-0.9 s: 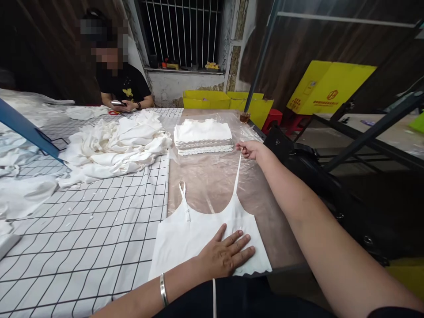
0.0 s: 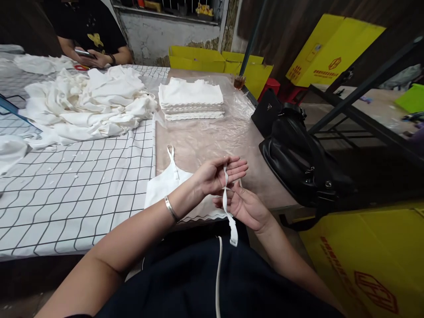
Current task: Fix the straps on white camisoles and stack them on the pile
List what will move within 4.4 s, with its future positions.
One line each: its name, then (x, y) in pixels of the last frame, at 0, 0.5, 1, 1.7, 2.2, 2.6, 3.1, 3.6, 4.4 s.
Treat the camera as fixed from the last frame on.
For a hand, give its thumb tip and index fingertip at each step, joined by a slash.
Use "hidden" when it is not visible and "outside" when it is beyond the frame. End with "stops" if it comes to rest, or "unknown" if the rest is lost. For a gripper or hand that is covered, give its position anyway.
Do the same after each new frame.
left hand: (230, 159)/(241, 157) (232, 152)/(239, 152) (231, 154)/(240, 156) (222, 149)/(230, 148) (218, 159)/(216, 163) (217, 186)/(213, 184) (219, 183)/(214, 185) (218, 184)/(214, 186) (191, 183)/(185, 172)
right hand: (232, 180)/(219, 186) (234, 170)/(224, 176) (232, 178)/(232, 180) (236, 196)/(232, 201) (242, 187)/(239, 185) (229, 166)/(231, 166) (223, 177)/(226, 180) (220, 179)/(223, 182) (220, 147)/(229, 150)

